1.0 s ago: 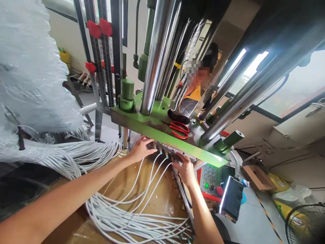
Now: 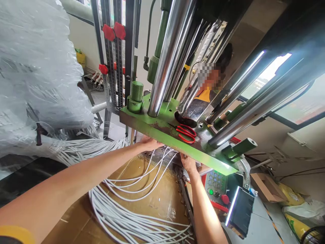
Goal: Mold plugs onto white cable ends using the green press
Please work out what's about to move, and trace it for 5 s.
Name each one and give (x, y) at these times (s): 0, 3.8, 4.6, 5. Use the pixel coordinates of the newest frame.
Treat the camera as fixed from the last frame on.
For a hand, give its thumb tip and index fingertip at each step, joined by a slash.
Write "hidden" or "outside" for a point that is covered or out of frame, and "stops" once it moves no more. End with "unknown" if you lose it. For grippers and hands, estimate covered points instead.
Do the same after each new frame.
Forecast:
small bunch of white cables: (158, 161) (154, 171) stops
small bunch of white cables: hidden hidden (154, 208) (149, 204)

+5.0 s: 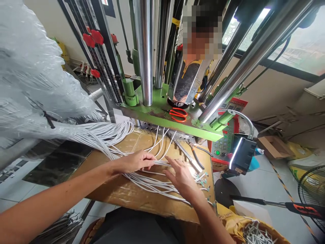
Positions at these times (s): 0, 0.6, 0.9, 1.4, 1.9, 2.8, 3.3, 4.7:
metal jig bar with pins: (186, 155) (186, 155) (186, 155) (183, 152) (173, 162) (175, 163) (175, 164) (174, 166)
small bunch of white cables: (160, 163) (160, 193) (149, 189) (146, 178) (159, 187) (163, 189) (162, 190) (157, 173)
left hand: (156, 164)/(155, 169) (158, 200)/(153, 214) (161, 194)/(159, 199) (158, 179)/(158, 179) (162, 185)/(170, 186) (165, 187)/(174, 188) (164, 187)/(173, 188) (166, 173)/(166, 175)
right hand: (167, 170)/(165, 158) (170, 194)/(166, 174) (160, 185)/(154, 171) (193, 164)/(192, 161) (174, 181)/(175, 169) (175, 183)/(175, 165) (175, 182)/(176, 164) (169, 185)/(172, 169)

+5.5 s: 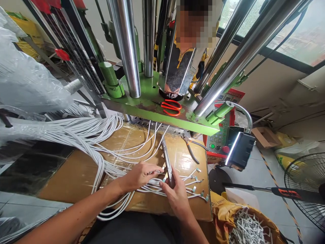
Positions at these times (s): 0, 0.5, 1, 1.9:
small bunch of white cables: (151, 174) (152, 174) (150, 167) (151, 171)
left hand: (158, 173)/(164, 173) (156, 172)/(163, 173) (158, 166)/(161, 164) (160, 160)/(165, 161)

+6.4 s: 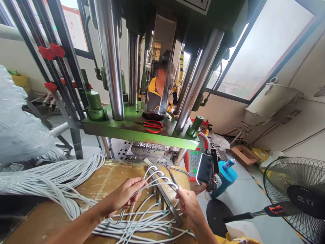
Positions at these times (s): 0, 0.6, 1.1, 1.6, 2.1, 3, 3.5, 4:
metal jig bar with pins: (169, 203) (169, 203) (169, 203) (169, 203) (162, 187) (154, 148) hidden hidden
small bunch of white cables: (151, 176) (152, 175) (151, 176) (109, 169) hidden hidden hidden hidden
small bunch of white cables: (150, 211) (150, 211) (150, 211) (150, 211) (149, 207) (145, 168) (144, 167) (143, 166)
left hand: (146, 180)/(146, 188) (148, 179)/(148, 189) (145, 179)/(146, 189) (101, 182)/(104, 193) unknown
right hand: (179, 186)/(177, 199) (178, 185)/(176, 198) (179, 186)/(177, 198) (175, 187)/(178, 195) (176, 211)/(172, 209) unknown

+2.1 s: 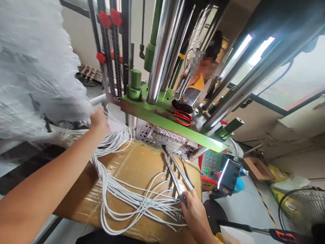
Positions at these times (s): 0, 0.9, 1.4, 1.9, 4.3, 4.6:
metal jig bar with pins: (173, 176) (172, 138) hidden hidden hidden hidden
small bunch of white cables: (158, 188) (160, 154) (159, 153) (159, 151) (156, 156) (156, 156)

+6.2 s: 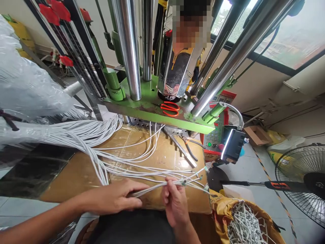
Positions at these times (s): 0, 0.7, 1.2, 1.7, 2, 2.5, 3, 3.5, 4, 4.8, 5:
metal jig bar with pins: (180, 147) (180, 147) (178, 144) (167, 153) stops
small bunch of white cables: (155, 187) (153, 194) (147, 168) (154, 179) (156, 178) (156, 175) (151, 163) (154, 169) (154, 166) (152, 163) (152, 162)
left hand: (146, 200)/(143, 204) (159, 200)/(148, 208) (157, 170)/(156, 173) (158, 177)/(163, 180) (158, 177)/(166, 178) (161, 173)/(164, 175) (157, 162)/(157, 158) (157, 166)/(163, 167) (159, 163)/(165, 163) (157, 156)/(161, 155) (156, 156)/(160, 155)
right hand: (172, 181)/(169, 180) (179, 176)/(174, 164) (191, 159)/(188, 157) (167, 173)/(169, 160) (168, 172)/(170, 158) (165, 175)/(170, 159) (163, 173)/(169, 159) stops

